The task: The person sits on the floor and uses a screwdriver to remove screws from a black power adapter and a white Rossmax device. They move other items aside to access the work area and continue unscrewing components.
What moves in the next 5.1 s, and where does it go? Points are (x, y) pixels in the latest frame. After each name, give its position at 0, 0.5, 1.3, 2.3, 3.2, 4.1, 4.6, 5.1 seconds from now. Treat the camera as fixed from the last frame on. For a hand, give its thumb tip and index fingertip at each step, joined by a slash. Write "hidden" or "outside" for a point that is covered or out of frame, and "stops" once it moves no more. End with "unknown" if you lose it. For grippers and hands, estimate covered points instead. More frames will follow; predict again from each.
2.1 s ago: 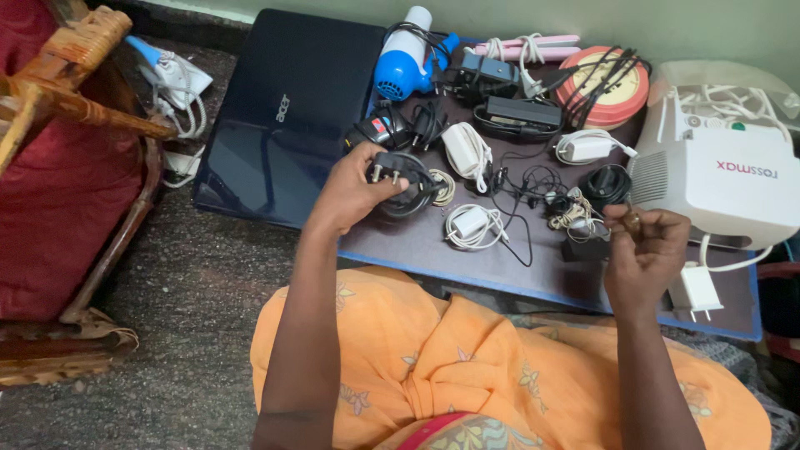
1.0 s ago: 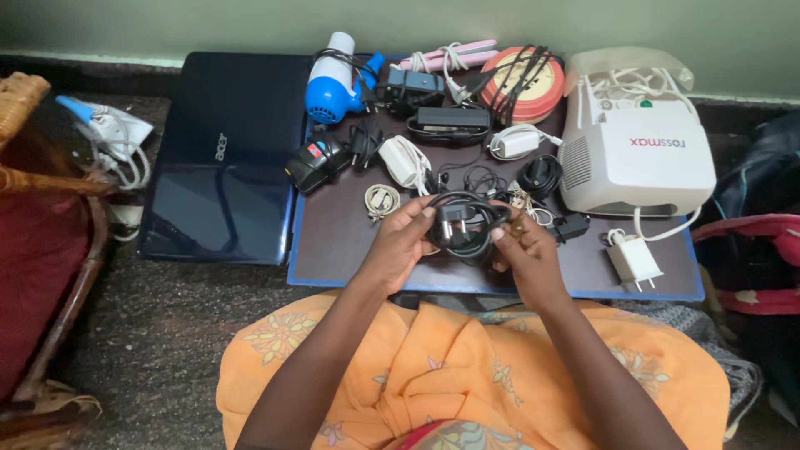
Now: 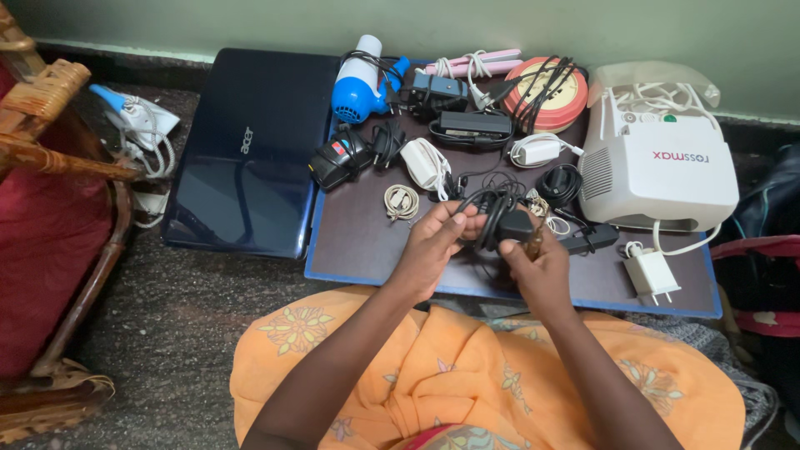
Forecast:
coiled black power cord with three-pin plug: (496, 220) (497, 224) (490, 229) (499, 233) (372, 183) (367, 206) stops
amber-handled screwdriver: (536, 240) (542, 241) (536, 251) (544, 260) (530, 244) (511, 211) stops
black power adapter with red and blue sticker: (340, 157) (340, 157) (340, 157) (340, 157) (340, 157) (337, 149) (304, 132) (318, 144)
left hand: (461, 218)/(472, 213) (466, 222)/(479, 218) (480, 239)/(483, 209) (483, 252)/(492, 214) (383, 211)/(366, 165) (345, 174)/(313, 133) (304, 141)/(306, 136) (287, 156)/(321, 137)
right hand: (500, 242)/(513, 208) (503, 244)/(515, 219) (496, 265)/(495, 229) (500, 249)/(507, 225) (501, 245)/(512, 209) (511, 234)/(503, 208) stops

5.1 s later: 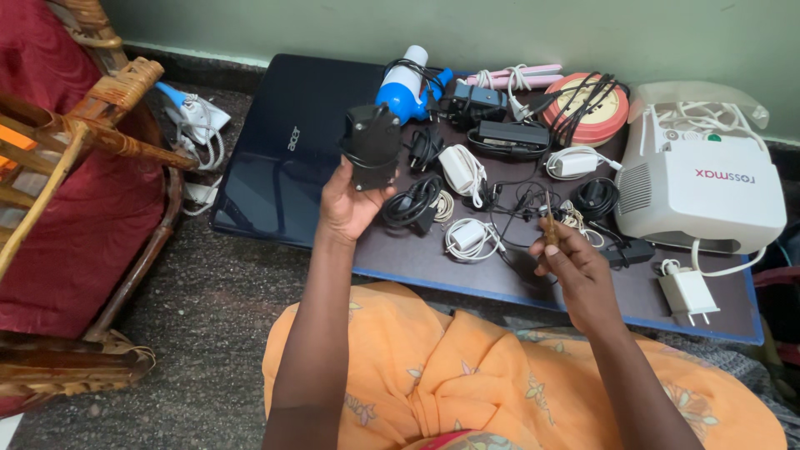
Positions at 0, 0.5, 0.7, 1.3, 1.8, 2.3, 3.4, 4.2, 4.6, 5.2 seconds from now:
coiled black power cord with three-pin plug: (412, 205) (412, 205) (412, 205) (412, 205) (412, 205) (412, 205) (412, 205) (435, 199) (367, 167) (329, 159)
amber-handled screwdriver: (550, 226) (541, 228) (541, 230) (550, 239) (558, 213) (542, 273) (572, 245) (552, 220) (478, 233) (432, 208)
black power adapter with red and blue sticker: (371, 148) (391, 150) (394, 150) (405, 162) (471, 197) (475, 198) (544, 224) (519, 218) (448, 235) (404, 223)
left hand: (341, 157)/(372, 142) (360, 157)/(398, 151) (362, 155)/(401, 148) (381, 151)/(402, 146) (445, 179)/(485, 185) (442, 178)/(486, 192) (525, 245)/(511, 192) (447, 227)/(432, 170) (382, 184)/(362, 150) (354, 179)/(322, 141)
right hand: (549, 249)/(540, 224) (541, 251)/(537, 226) (541, 252)/(537, 226) (547, 255)/(543, 238) (562, 234)/(557, 212) (538, 280)/(542, 260) (532, 253)/(543, 229) (524, 230)/(519, 223) (449, 250)/(452, 232) (417, 211)/(413, 227)

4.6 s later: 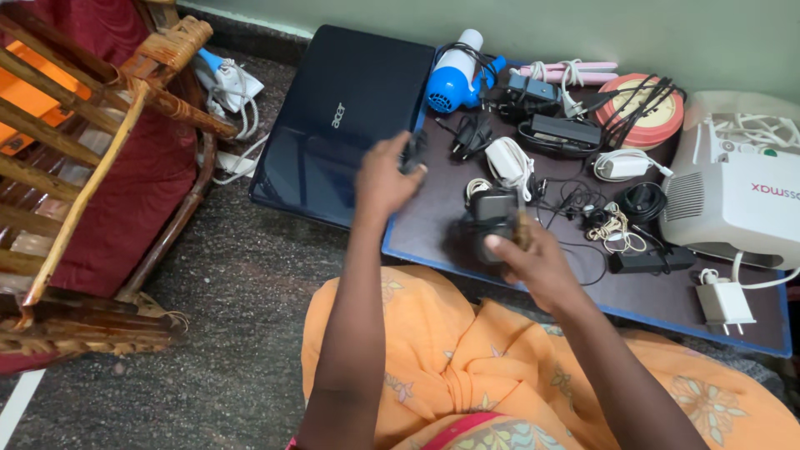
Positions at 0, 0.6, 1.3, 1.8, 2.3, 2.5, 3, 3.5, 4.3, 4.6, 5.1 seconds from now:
coiled black power cord with three-pin plug: (411, 151) (373, 141) (380, 144) (363, 148) stops
amber-handled screwdriver: (521, 225) (471, 198) (520, 114) (484, 92) (430, 85) (393, 85) (430, 76) (421, 109) (419, 98) (608, 68) (632, 89)
black power adapter with red and blue sticker: (490, 225) (440, 210) (446, 202) stops
blue and white hair dryer: (455, 75) (455, 75) (455, 75) (431, 59) (376, 49) (345, 45) (321, 76) (313, 87) (320, 80) stops
blue-grey adapter wrapped in black cord: (530, 95) (530, 95) (530, 95) (478, 93) (424, 86) (391, 82) (391, 69) stops
small black charger with cable: (470, 136) (470, 136) (470, 136) (470, 136) (470, 136) (470, 136) (470, 136) (426, 131) (405, 117) (416, 112) (416, 112)
round red and cream extension reel: (639, 111) (639, 111) (639, 111) (639, 111) (639, 111) (639, 111) (639, 111) (639, 111) (639, 111) (639, 111) (609, 111)
left hand: (422, 170)/(404, 134) (391, 163)/(364, 122) (396, 170)/(370, 129) (437, 102)/(395, 57) (379, 61)/(354, 41) (344, 60)/(319, 43) (322, 82)/(303, 80) (322, 95)/(297, 77) (326, 90)/(299, 73) (403, 89)/(371, 45) (555, 105)/(548, 54)
right hand: (491, 239)/(492, 222) (457, 200)/(449, 215) (522, 141)/(528, 122) (490, 116)/(486, 80) (438, 107)/(429, 70) (404, 105)/(394, 68) (433, 101)/(427, 64) (418, 128)/(426, 104) (410, 115)/(422, 86) (591, 80)/(600, 66) (600, 121)/(639, 79)

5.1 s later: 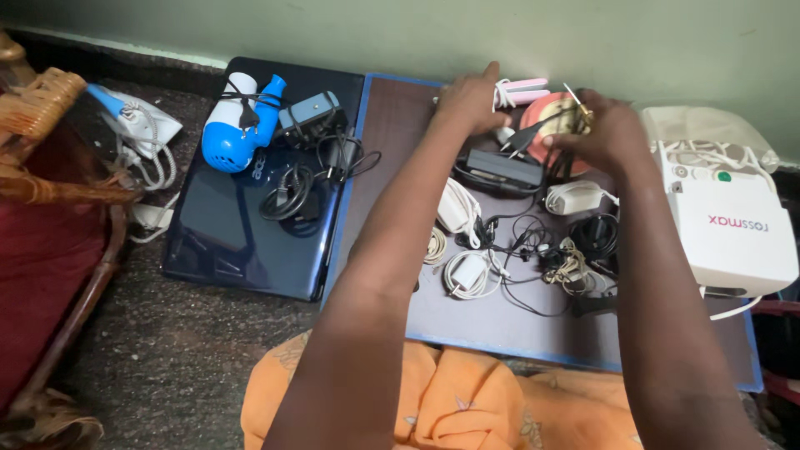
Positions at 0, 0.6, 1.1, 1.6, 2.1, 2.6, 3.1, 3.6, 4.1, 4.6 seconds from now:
amber-handled screwdriver: (581, 108) (569, 111) (450, 41) (306, 96) (330, 108) (480, 223) hidden hidden hidden hidden
black power adapter with red and blue sticker: (385, 257) (385, 257) (385, 257) (385, 257) (385, 257) (385, 257) (385, 257) (385, 257) (385, 257) (413, 234)
pink hair straightener with white cord: (510, 93) (485, 89) (313, 57) (201, 194) (239, 187) (232, 195) (233, 199) (226, 206) (216, 214) (216, 214)
round red and cream extension reel: (559, 131) (528, 122) (380, 72) (255, 143) (266, 149) (276, 147) stops
white charger wrapped in its cable: (459, 207) (459, 207) (459, 207) (459, 207) (459, 207) (459, 207) (459, 207) (440, 192) (404, 104) (337, 57)
white charger with looped cable: (470, 273) (470, 273) (470, 273) (470, 273) (470, 273) (470, 273) (461, 256) (442, 238) (405, 141) (370, 84)
small coiled beige cable: (435, 245) (435, 245) (435, 245) (435, 245) (435, 245) (435, 245) (435, 245) (424, 228) (385, 138) (348, 92)
thin black earphones: (525, 241) (525, 241) (525, 241) (525, 241) (525, 241) (525, 241) (525, 241) (530, 242) (470, 177) (425, 128)
left hand: (503, 125)/(492, 68) (505, 113)/(481, 101) (332, 85)/(312, 61) (222, 206)/(206, 198) (257, 200)/(242, 191) (254, 205)/(236, 198) (258, 210)/(251, 203) (252, 213)/(194, 204) (417, 285)/(363, 211) (432, 274)/(409, 213)
right hand: (550, 143)/(588, 95) (533, 124)/(546, 131) (415, 62)/(425, 72) (279, 125)/(300, 116) (301, 123)/(322, 118) (454, 236)/(461, 225) (447, 282)/(474, 228) (427, 254)/(438, 190) (396, 163)/(404, 105) (367, 112)/(348, 52)

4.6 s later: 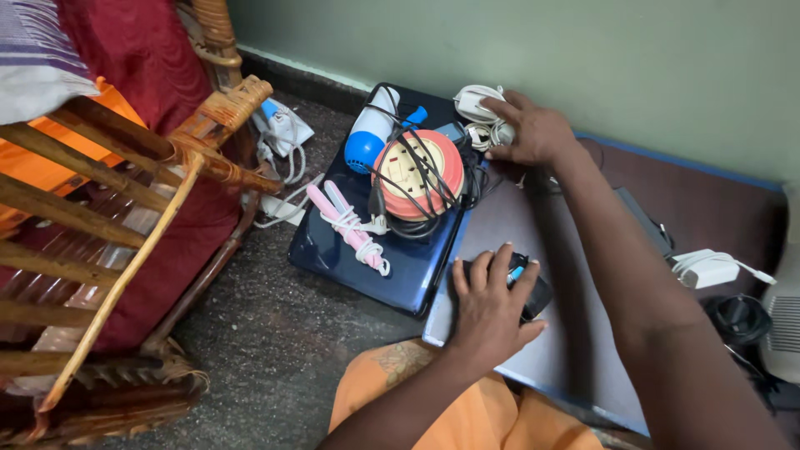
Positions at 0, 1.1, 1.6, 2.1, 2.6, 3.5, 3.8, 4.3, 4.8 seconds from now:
amber-handled screwdriver: hidden (628, 227) (473, 105) (511, 136) outside hidden hidden hidden outside
black power adapter with red and blue sticker: (525, 285) (529, 278) (520, 301) (521, 294) (508, 282) stops
white charger wrapped in its cable: (478, 103) (463, 84) stops
black laptop power brick: (642, 220) (625, 216) (460, 94) (452, 103) stops
white charger with protruding USB lead: (706, 267) (706, 267) (706, 267) (706, 267) (706, 267) outside outside (794, 267) (670, 325)
white Rossmax nebulizer: (782, 306) (782, 306) (782, 306) (782, 306) (782, 306) outside outside outside outside
left hand: (541, 329)/(533, 266) (557, 302)/(529, 246) (550, 298)/(527, 244) (541, 271)/(522, 238) (685, 304)/(670, 267) outside outside outside/(793, 273) (686, 330)/(672, 316)
right hand: (490, 156)/(486, 99) (611, 249)/(649, 214) (471, 133)/(486, 95) (510, 149)/(516, 122) outside outside outside outside outside

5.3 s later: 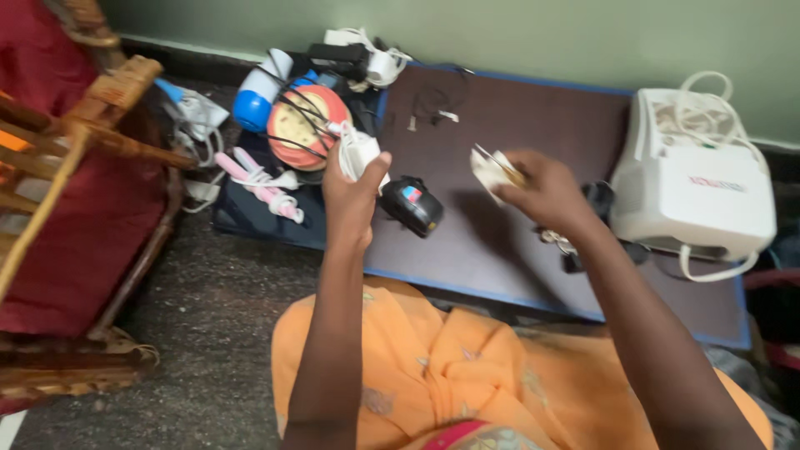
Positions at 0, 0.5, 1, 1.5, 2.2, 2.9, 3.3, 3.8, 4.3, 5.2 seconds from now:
amber-handled screwdriver: (506, 169) (402, 83) (585, 264) (494, 191) (365, 85) (558, 171) (392, 80) (396, 84) (480, 188) (538, 223)
black power adapter with red and blue sticker: (412, 205) (412, 205) (412, 205) (412, 205) (412, 205) (412, 205) (412, 205) (412, 205) (412, 205) (505, 212)
white charger with protruding USB lead: (358, 153) (366, 151) (561, 194) (540, 191) (344, 37) (368, 148) (325, 149) (345, 159) (363, 171) (360, 168)
white two-pin plug adapter: (492, 172) (376, 90) (387, 90) stops
bunch of cream earphones and black bar-shaped device: (562, 245) (562, 245) (571, 236) (525, 224) (354, 85) (366, 87) stops
small coiled black cable: (598, 200) (598, 200) (598, 200) (598, 200) (598, 200) (560, 188) (379, 87) (361, 81) stops
left hand: (386, 154)/(367, 135) (387, 161)/(360, 132) (579, 212)/(565, 173) (559, 199)/(560, 195) (364, 39)/(360, 33) (395, 151)/(373, 134) (350, 156)/(306, 128) (364, 177)/(329, 142) (377, 196)/(350, 170) (376, 189)/(350, 169)
right hand: (499, 189)/(504, 163) (395, 94)/(401, 73) (591, 280)/(582, 236) (544, 237)/(538, 214) (386, 101)/(360, 71) (554, 195)/(563, 165) (379, 103)/(378, 65) (385, 107)/(388, 70) (461, 201)/(462, 181) (507, 235)/(524, 205)

